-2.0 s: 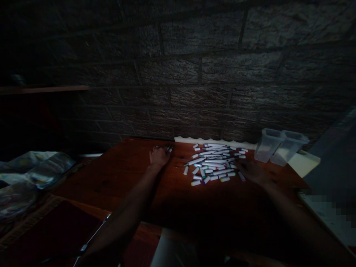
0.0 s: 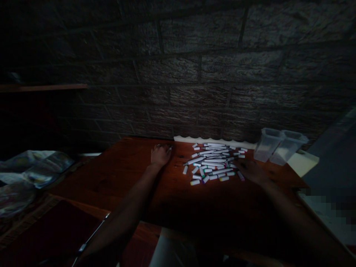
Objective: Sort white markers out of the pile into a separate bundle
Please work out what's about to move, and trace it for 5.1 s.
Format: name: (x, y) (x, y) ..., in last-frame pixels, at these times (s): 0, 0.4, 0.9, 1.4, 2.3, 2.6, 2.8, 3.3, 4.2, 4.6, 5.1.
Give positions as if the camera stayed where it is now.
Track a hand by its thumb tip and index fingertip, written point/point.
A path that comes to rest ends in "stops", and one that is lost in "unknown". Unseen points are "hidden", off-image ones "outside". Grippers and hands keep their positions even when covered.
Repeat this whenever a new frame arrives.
white marker: (195, 160) (195, 160) (196, 159) (191, 157) (186, 156) (189, 157) (188, 155) (186, 157) (185, 158) (185, 159) (185, 163)
left hand: (170, 150)/(168, 150) (187, 161)/(189, 160) (191, 163)/(193, 163) (183, 158)/(186, 155) (179, 160)/(182, 159) (181, 160)/(184, 160) (181, 158)/(184, 156) (180, 158)/(183, 158) stops

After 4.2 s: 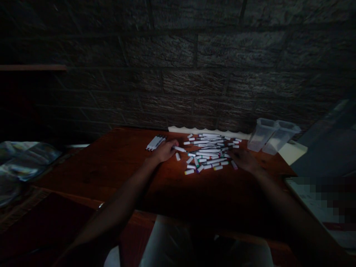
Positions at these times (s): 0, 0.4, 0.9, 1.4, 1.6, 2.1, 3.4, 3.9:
white marker: (180, 149) (179, 150) (179, 153) (175, 156) (173, 155) (174, 154) (174, 146) (175, 145)
short white marker cap: (178, 156) (178, 156) (174, 158) (171, 158) (155, 157) (93, 153) stops

